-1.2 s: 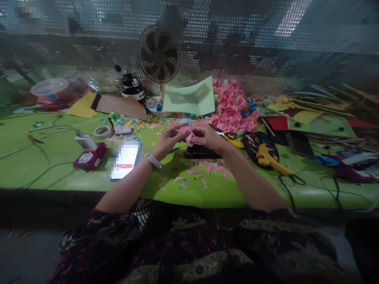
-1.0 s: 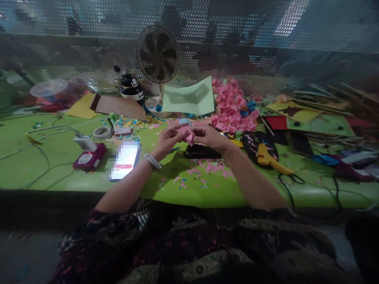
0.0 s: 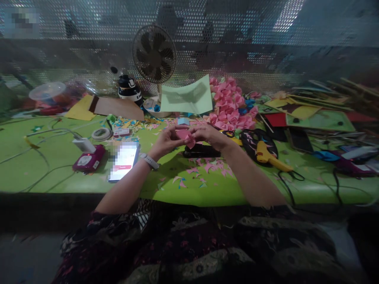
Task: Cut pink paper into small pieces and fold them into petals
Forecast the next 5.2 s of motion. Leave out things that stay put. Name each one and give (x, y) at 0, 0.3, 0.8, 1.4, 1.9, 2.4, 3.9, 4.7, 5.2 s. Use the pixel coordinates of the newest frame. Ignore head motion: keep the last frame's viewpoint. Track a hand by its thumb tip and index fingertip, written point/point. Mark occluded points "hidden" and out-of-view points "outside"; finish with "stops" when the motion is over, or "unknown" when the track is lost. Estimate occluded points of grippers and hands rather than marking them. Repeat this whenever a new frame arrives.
folded pink paper flower: (188, 139) (187, 140) (186, 133) (184, 128) (184, 128) (184, 130) (180, 130) (183, 127) (183, 126)
left hand: (192, 143)/(189, 130) (190, 144)/(187, 131) (188, 140)/(184, 126) (181, 131)/(182, 125) (181, 132)/(182, 126) (183, 132)/(183, 125) (182, 131)/(180, 126) (177, 124)/(178, 123) (176, 124)/(177, 123)
right hand: (189, 137)/(188, 138) (185, 138)/(186, 139) (190, 129)/(191, 134) (188, 131)/(187, 130) (187, 132)/(188, 131) (188, 133)/(188, 122) (185, 134)/(179, 129) (191, 128)/(186, 126) (192, 128)/(187, 126)

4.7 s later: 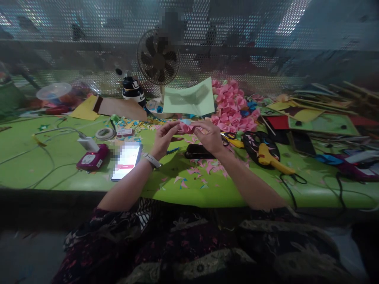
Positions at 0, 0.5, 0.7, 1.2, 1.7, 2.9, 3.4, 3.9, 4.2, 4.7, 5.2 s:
left hand: (180, 125)/(180, 124) (178, 124)/(180, 124) (179, 125)/(180, 124) (180, 127)/(180, 124) (180, 127)/(179, 124) (179, 126)/(179, 124) (180, 126)/(179, 124) (180, 127)/(179, 124) (180, 126)/(179, 124) (181, 127)/(180, 124) (183, 135)/(188, 129)

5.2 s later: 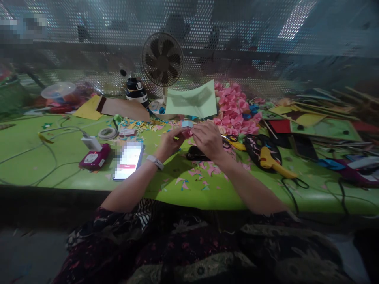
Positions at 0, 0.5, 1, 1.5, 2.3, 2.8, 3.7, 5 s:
folded pink paper flower: (187, 133) (188, 132) (188, 130) (189, 132) (190, 136) (190, 141) (190, 136) (189, 134)
left hand: (186, 137)/(190, 130) (185, 132)/(186, 131) (186, 132)/(186, 132) (187, 134)/(187, 134) (183, 139)/(189, 136) (188, 142)/(189, 141) (188, 137)/(191, 135) (185, 139)/(187, 141)
right hand: (193, 133)/(188, 133) (199, 127)/(195, 125) (199, 126)/(196, 126) (198, 129)/(195, 127) (196, 137)/(188, 133) (193, 141)/(191, 142) (196, 137)/(189, 136) (193, 140)/(190, 143)

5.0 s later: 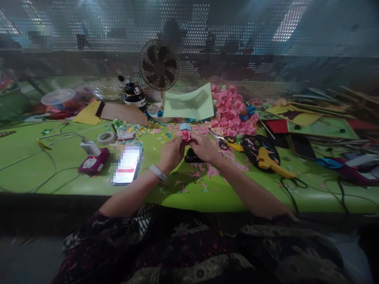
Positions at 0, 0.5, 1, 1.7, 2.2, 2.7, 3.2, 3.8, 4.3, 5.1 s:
left hand: (183, 142)/(184, 143) (180, 139)/(186, 135) (186, 136)/(185, 138) (183, 135)/(183, 130) (183, 134)/(182, 130) (182, 133)/(182, 131) (184, 133)/(180, 138) (185, 136)/(182, 139) (184, 133)/(182, 137) (182, 134)/(179, 134)
right hand: (190, 142)/(188, 145) (187, 144)/(178, 142) (190, 137)/(185, 134) (186, 137)/(188, 128) (187, 138)/(190, 126) (188, 136)/(190, 131) (186, 137)/(188, 135) (189, 139)/(187, 138) (191, 134)/(189, 135) (193, 134)/(191, 137)

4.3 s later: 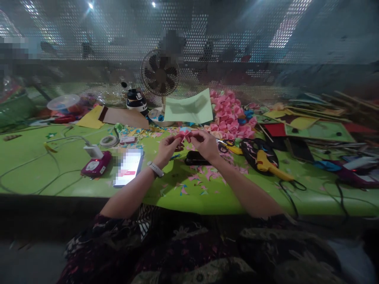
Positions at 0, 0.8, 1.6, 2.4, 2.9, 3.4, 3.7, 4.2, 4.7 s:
folded pink paper flower: (185, 136) (186, 135) (185, 140) (185, 142) (186, 143) (188, 143) (187, 145) stops
left hand: (184, 136)/(181, 140) (182, 137)/(179, 138) (166, 127)/(165, 127) (183, 148)/(183, 147) (185, 149)/(187, 150) stops
right hand: (191, 138)/(189, 138) (193, 137)/(191, 140) (199, 138)/(200, 137) (205, 136)/(203, 135) (191, 138)/(185, 135) (199, 140)/(190, 139) (205, 134)/(199, 133) (206, 136)/(204, 134) (224, 129)/(223, 125)

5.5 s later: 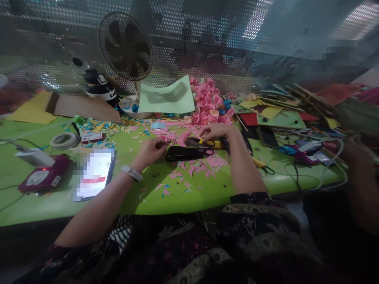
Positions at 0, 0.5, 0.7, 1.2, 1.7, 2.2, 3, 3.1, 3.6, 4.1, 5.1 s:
black stapler: (185, 154) (185, 154) (185, 154) (185, 154) (185, 154) (185, 154) (192, 145) (191, 145) (189, 148) (197, 152) (197, 152)
small light blue box: (158, 125) (158, 125) (158, 125) (158, 125) (158, 125) (158, 125) (148, 123) (144, 122) hidden hidden hidden
left hand: (167, 146)/(168, 147) (166, 145)/(167, 145) (164, 146)/(165, 147) (165, 146)/(167, 147) (162, 139)/(164, 139) (149, 125)/(148, 124) (149, 128)/(152, 127) (148, 127)/(149, 126) (165, 124)/(160, 125) (162, 122)/(160, 125) (162, 118)/(158, 120)
right hand: (203, 142)/(200, 138) (204, 136)/(205, 136) (200, 143)/(201, 142) (192, 127)/(191, 126) (188, 127)/(187, 127) (185, 146)/(181, 139) (192, 148)/(192, 144) (192, 148)/(192, 144) (186, 148)/(186, 143) (183, 135)/(185, 135) (176, 118)/(174, 121)

